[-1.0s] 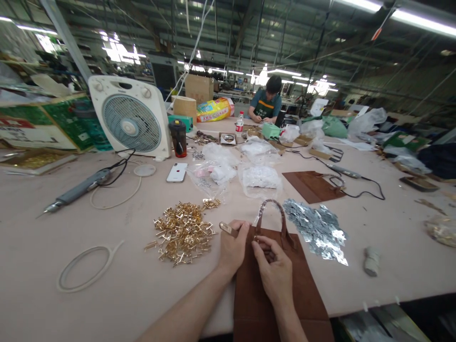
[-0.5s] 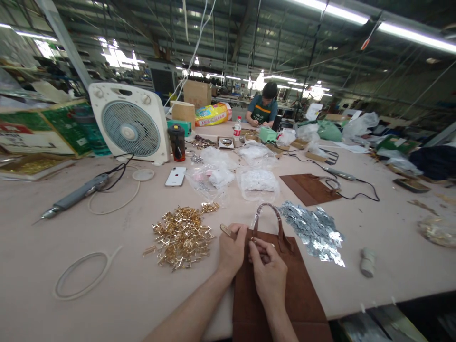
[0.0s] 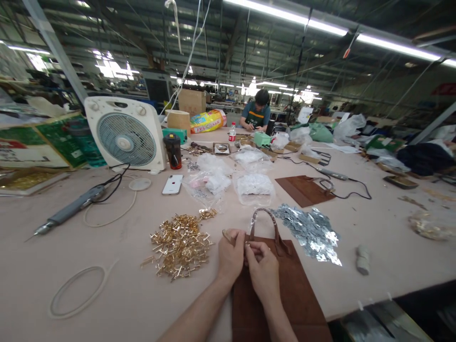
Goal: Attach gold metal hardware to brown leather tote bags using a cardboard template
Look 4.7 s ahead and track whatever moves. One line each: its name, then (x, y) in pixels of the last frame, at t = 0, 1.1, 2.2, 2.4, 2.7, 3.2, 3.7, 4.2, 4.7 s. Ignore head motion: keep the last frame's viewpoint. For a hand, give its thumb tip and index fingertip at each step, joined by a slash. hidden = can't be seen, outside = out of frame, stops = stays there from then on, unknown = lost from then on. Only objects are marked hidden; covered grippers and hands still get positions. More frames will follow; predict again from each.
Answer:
gold metal hardware piece: hidden (149, 297) hidden hidden (306, 243) (309, 254) (307, 250) (304, 249) (301, 248)
right hand: (248, 245)/(247, 247) (164, 300)/(155, 293) unknown

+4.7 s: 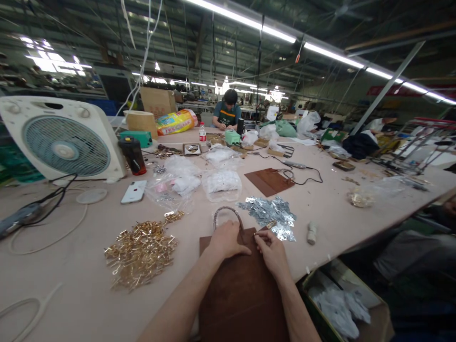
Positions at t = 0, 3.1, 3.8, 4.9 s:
brown leather tote bag panel with handle: (239, 290) (234, 281) (230, 274) (231, 276)
left hand: (252, 254)/(239, 233) (208, 219)/(223, 219) (203, 238)/(197, 228) (227, 243)/(226, 229)
right hand: (256, 235)/(256, 236) (272, 237)/(270, 229) (251, 227)/(246, 227) (283, 221)/(283, 218)

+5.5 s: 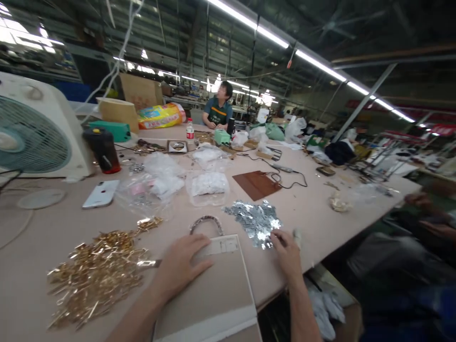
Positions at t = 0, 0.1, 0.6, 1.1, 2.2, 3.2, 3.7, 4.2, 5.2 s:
small silver backing plate: hidden hidden (271, 245) (202, 245) (198, 257) (207, 254) stops
small silver backing plate: hidden hidden hidden hidden hidden hidden hidden (280, 238) (238, 244)
left hand: (210, 262)/(210, 243) (210, 261)/(210, 242) (215, 269)/(211, 246) (210, 271)/(202, 249) (211, 267)/(205, 249) (211, 259)/(209, 241) (210, 262)/(210, 243) (240, 259)/(231, 245) (237, 250)/(232, 253)
right hand: (273, 235)/(271, 235) (270, 242)/(268, 238) (270, 246)/(272, 245) (204, 243)/(203, 245) (202, 252)/(201, 257) (280, 232)/(277, 228) (274, 233)/(273, 234) (281, 234)/(280, 231) (241, 239)/(239, 238)

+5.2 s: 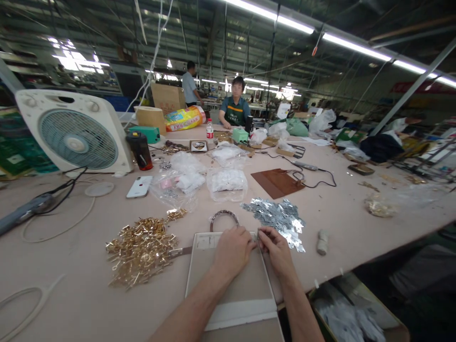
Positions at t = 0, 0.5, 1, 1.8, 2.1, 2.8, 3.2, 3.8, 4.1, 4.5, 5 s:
small silver backing plate: hidden hidden hidden hidden hidden hidden hidden hidden (299, 229) (222, 248) (211, 246)
left hand: (255, 243)/(251, 246) (259, 254)/(250, 240) (253, 249)/(250, 241) (254, 249)/(252, 240) (255, 248)/(254, 238) (258, 251)/(254, 239) (257, 252)/(254, 240) (205, 263)/(204, 240) (206, 264)/(203, 244) (204, 265)/(200, 253) (203, 261)/(202, 256)
right hand: (260, 233)/(258, 232) (253, 240)/(250, 238) (252, 239)/(250, 238) (256, 239)/(250, 238) (257, 239)/(254, 230) (301, 232)/(297, 230) (298, 233)/(295, 233) (302, 237)/(301, 234) (299, 234)/(300, 227) (212, 227)/(213, 223) (207, 236)/(208, 231)

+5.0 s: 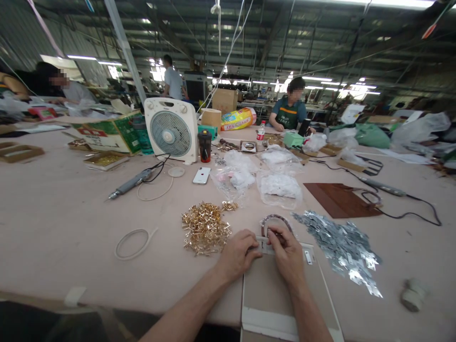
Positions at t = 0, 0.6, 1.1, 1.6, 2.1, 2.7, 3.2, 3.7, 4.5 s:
small silver backing plate: (266, 244) (260, 247) (256, 249) (257, 245) stops
short grey cylindrical pressing tool: (413, 294) (413, 294) (413, 294) (413, 294) (413, 294) (428, 298) (329, 238) (325, 244) (329, 255)
left hand: (263, 255)/(261, 250) (266, 264)/(259, 242) (267, 260)/(261, 244) (266, 257)/(263, 243) (265, 253)/(267, 239) (318, 290)/(318, 262) (320, 287)/(321, 262) (318, 284)/(319, 261) (323, 276)/(316, 247)
right hand: (270, 233)/(269, 229) (268, 243)/(265, 242) (260, 245)/(258, 245) (278, 240)/(276, 232) (401, 270)/(441, 284) (445, 287)/(425, 281) (347, 226)/(334, 225) (343, 223)/(332, 229) (331, 242)/(322, 248)

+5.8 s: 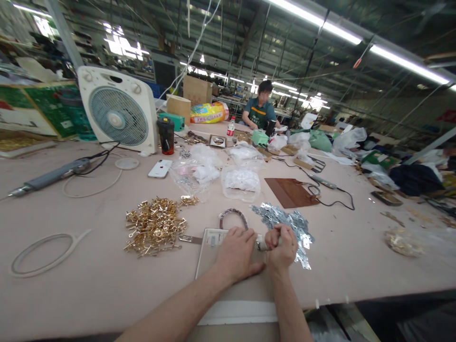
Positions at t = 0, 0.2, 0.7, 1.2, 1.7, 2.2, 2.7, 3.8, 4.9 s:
short grey cylindrical pressing tool: (272, 243) (275, 241) (265, 240) (277, 246) (256, 237) (244, 234) (243, 225) (250, 237) (238, 231)
left hand: (266, 267)/(260, 240) (266, 267)/(259, 240) (264, 266)/(258, 243) (264, 269)/(259, 233) (237, 253)/(237, 239) (234, 246)/(237, 241) (235, 243)/(238, 239) (238, 255)/(239, 235) (237, 249)/(237, 236)
right hand: (285, 226)/(278, 229) (289, 226)/(280, 228) (268, 220)/(263, 231) (299, 234)/(291, 241) (269, 220)/(261, 228) (255, 216)/(249, 224) (249, 202)/(245, 211) (262, 224)/(255, 233) (245, 215)/(239, 230)

